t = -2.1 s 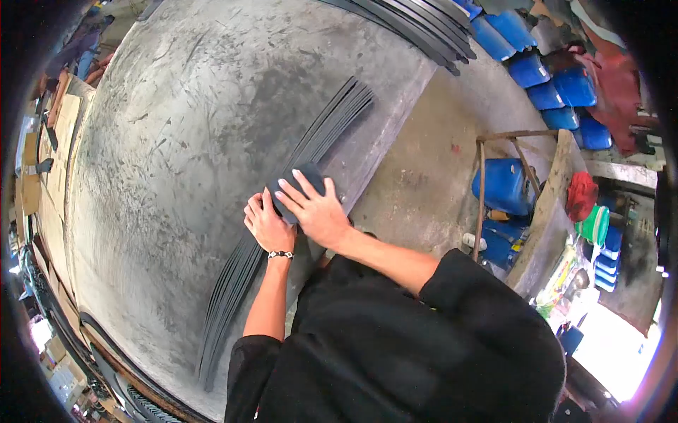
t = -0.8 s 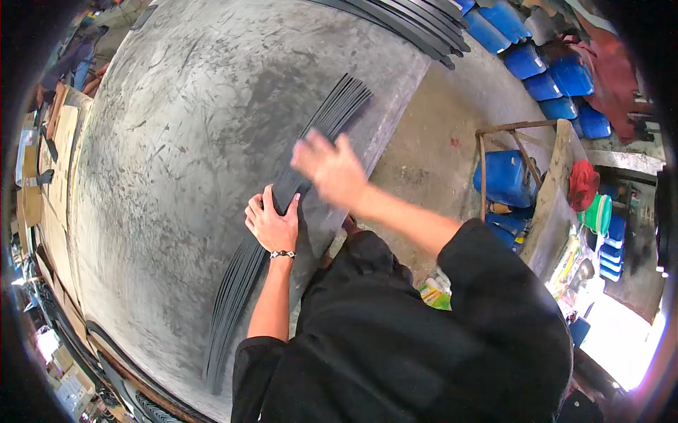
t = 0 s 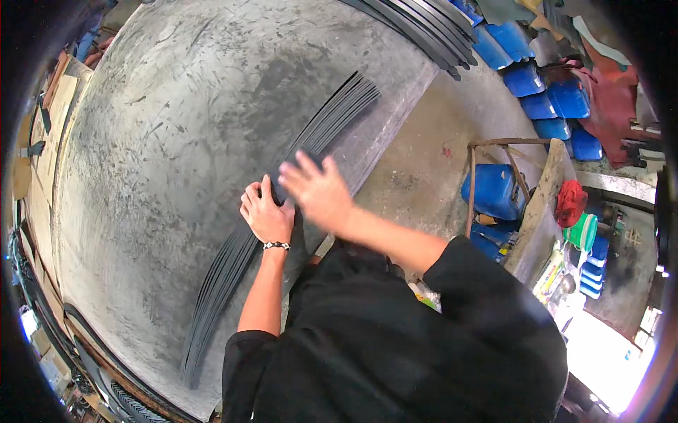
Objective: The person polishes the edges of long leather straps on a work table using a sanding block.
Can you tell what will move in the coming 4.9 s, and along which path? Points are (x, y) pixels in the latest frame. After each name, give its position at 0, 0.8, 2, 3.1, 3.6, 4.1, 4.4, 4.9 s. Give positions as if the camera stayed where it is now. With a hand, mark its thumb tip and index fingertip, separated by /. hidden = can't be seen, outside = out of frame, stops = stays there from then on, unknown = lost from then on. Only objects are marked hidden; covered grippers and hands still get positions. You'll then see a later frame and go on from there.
dark sanding pad: (305, 180) (388, 95) (401, 84) (382, 88) (344, 136) (382, 85) (283, 209) (272, 209)
bundle of long black leather straps: (265, 209) (270, 199) (288, 175) (288, 176) (284, 179) (265, 202) (255, 219) (243, 233)
left hand: (292, 189)/(267, 176) (296, 188)/(268, 171) (326, 143)/(309, 118) (325, 144)/(304, 116) (326, 144)/(303, 118) (286, 216)/(242, 190) (267, 229)/(238, 214) (265, 232)/(234, 217)
right hand: (301, 193)/(286, 178) (371, 107)/(371, 87) (382, 89)/(380, 72) (358, 112)/(349, 92) (342, 141)/(331, 121) (364, 92)/(359, 75) (280, 224)/(265, 207) (276, 226)/(257, 212)

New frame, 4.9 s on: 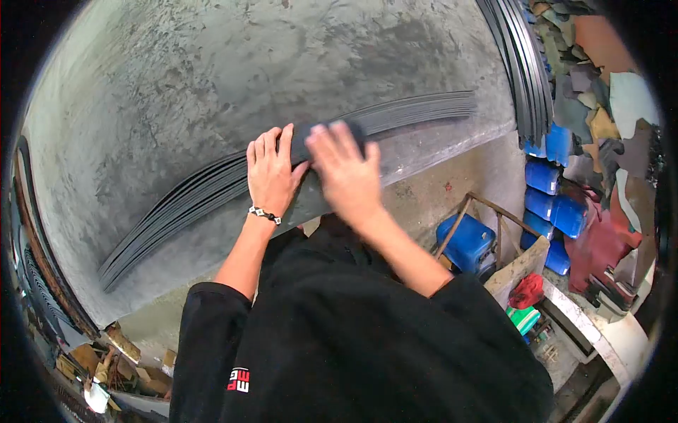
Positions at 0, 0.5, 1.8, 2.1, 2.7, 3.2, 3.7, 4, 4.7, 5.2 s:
dark sanding pad: (337, 144) (295, 162) (287, 159) (405, 117) (239, 199) (251, 201) (326, 164) (250, 198) (237, 181) (263, 192)
bundle of long black leather straps: (284, 148) (261, 165) (256, 170) (256, 168) (227, 184) (216, 190) (208, 194) (209, 194) (210, 190) (223, 186)
left hand: (306, 161)/(289, 125) (276, 176)/(262, 141) (278, 171)/(253, 144) (280, 171)/(256, 144) (231, 196)/(209, 167) (233, 196)/(207, 166) (234, 198)/(206, 167) (234, 197)/(208, 167) stops
right hand: (327, 163)/(320, 136) (293, 180)/(282, 154) (290, 166)/(284, 142) (386, 118)/(393, 99) (241, 210)/(229, 189) (255, 211)/(241, 188) (302, 176)/(300, 150) (247, 206)/(238, 185) (237, 185)/(231, 164) (257, 203)/(247, 180)

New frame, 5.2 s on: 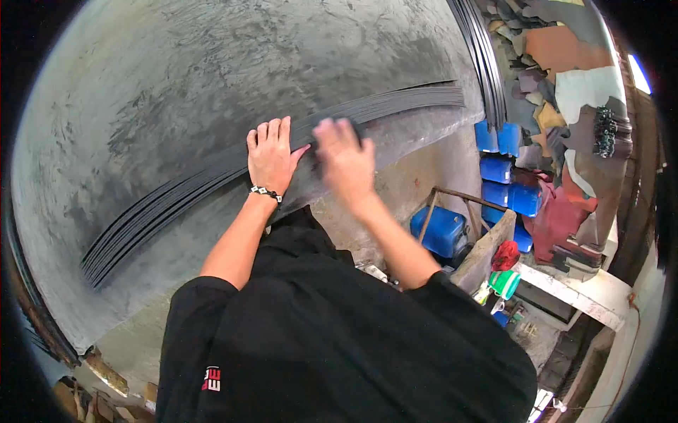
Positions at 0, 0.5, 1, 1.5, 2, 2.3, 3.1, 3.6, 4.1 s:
dark sanding pad: (340, 139) (370, 124) (364, 117) (231, 183) (247, 172) (269, 139) (311, 136) (237, 179) (241, 185)
bundle of long black leather straps: (297, 133) (315, 126) (285, 136) (261, 149) (239, 162) (233, 164) (241, 159) (245, 159) (271, 146)
left hand: (303, 147)/(286, 118) (305, 147)/(291, 116) (260, 171)/(242, 131) (213, 193)/(199, 163) stops
right hand: (329, 150)/(327, 127) (356, 136)/(356, 116) (345, 126)/(348, 108) (229, 201)/(223, 183) (243, 185)/(236, 164) (260, 146)/(266, 123) (292, 146)/(301, 130) (240, 183)/(238, 161) (240, 199)/(234, 175)

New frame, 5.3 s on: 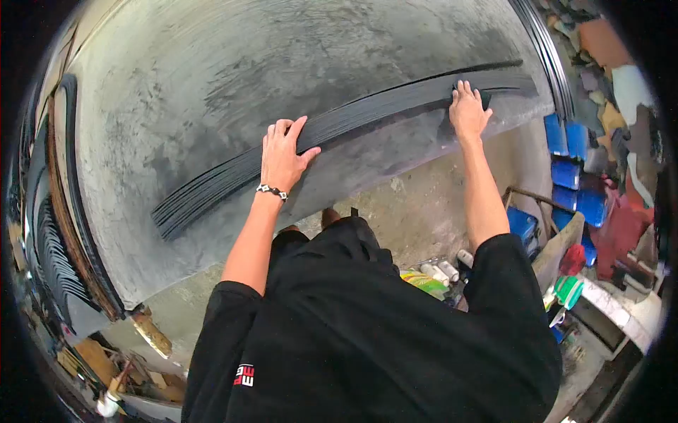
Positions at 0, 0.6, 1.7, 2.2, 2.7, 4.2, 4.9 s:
dark sanding pad: (470, 102) (469, 100) (305, 152) (302, 158) (353, 119) (259, 161) (283, 159)
bundle of long black leather straps: (376, 107) (344, 115) (355, 116) (346, 118) (333, 121) (293, 138) (289, 140)
left hand: (314, 151)/(300, 119) (267, 173)/(253, 143) (286, 163)/(269, 135) (286, 164)/(268, 134) (285, 162)/(256, 125) (215, 204)/(200, 181) (216, 204)/(200, 181)
right hand: (456, 94)/(462, 83) (453, 90)/(460, 81) (304, 165)/(295, 143) (304, 169)/(299, 146) (341, 135)/(338, 114) (249, 180)/(238, 162) (279, 179)/(268, 158)

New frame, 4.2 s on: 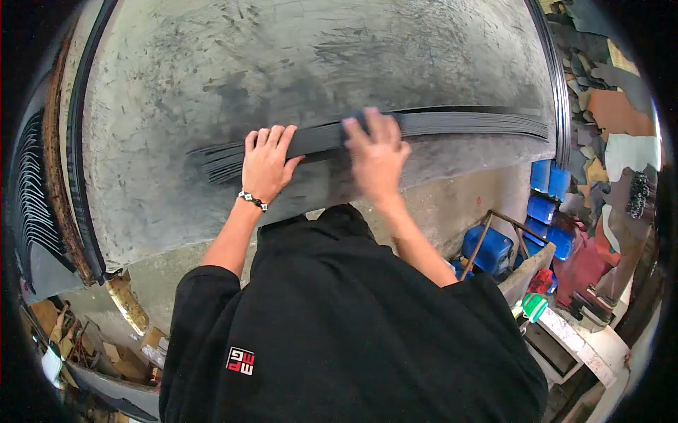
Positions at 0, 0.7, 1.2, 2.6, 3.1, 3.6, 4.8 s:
dark sanding pad: (374, 130) (393, 136) (447, 140) (442, 143) (413, 140) (380, 138) (464, 130)
bundle of long black leather straps: (418, 123) (420, 124) (413, 124) (406, 126) (405, 126) (413, 124) (439, 122)
right hand: (352, 145)/(350, 122) (380, 152)/(377, 130) (424, 145)/(426, 124) (416, 139)/(421, 122) (396, 145)/(405, 128) (368, 149)/(376, 129) (438, 129)/(442, 113)

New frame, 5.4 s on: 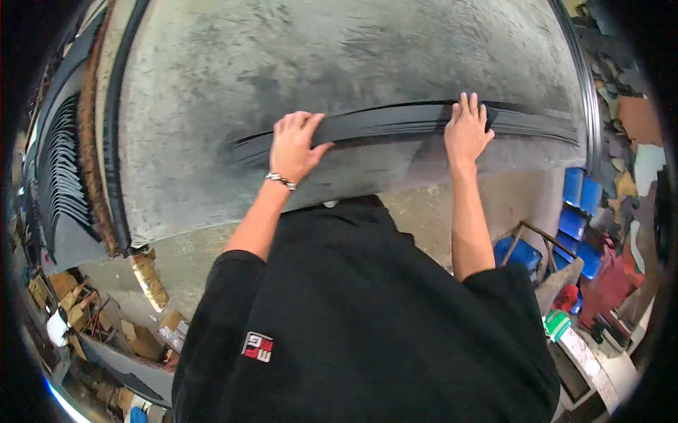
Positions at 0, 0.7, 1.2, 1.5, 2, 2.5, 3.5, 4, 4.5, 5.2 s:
dark sanding pad: (470, 116) (389, 119) (363, 125) (281, 151) (284, 149) (322, 131) (376, 135) (295, 155) (279, 165) (379, 137)
bundle of long black leather straps: (460, 117) (404, 114) (401, 115) (400, 116) (391, 117) (384, 117) (376, 123) (376, 124) (370, 124) (368, 126)
left hand: (327, 144)/(321, 115) (257, 163)/(255, 133) (270, 164)/(262, 136) (270, 161)/(260, 135) (269, 160)/(251, 127) (271, 160)/(249, 127) (271, 162)/(252, 131) stops
right hand: (450, 111)/(459, 97) (368, 127)/(372, 106) (348, 138)/(345, 116) (281, 164)/(278, 138) (283, 167)/(274, 145) (313, 149)/(309, 126) (355, 145)/(353, 124) (301, 170)/(291, 148) (289, 185)/(271, 162) (361, 152)/(357, 127)

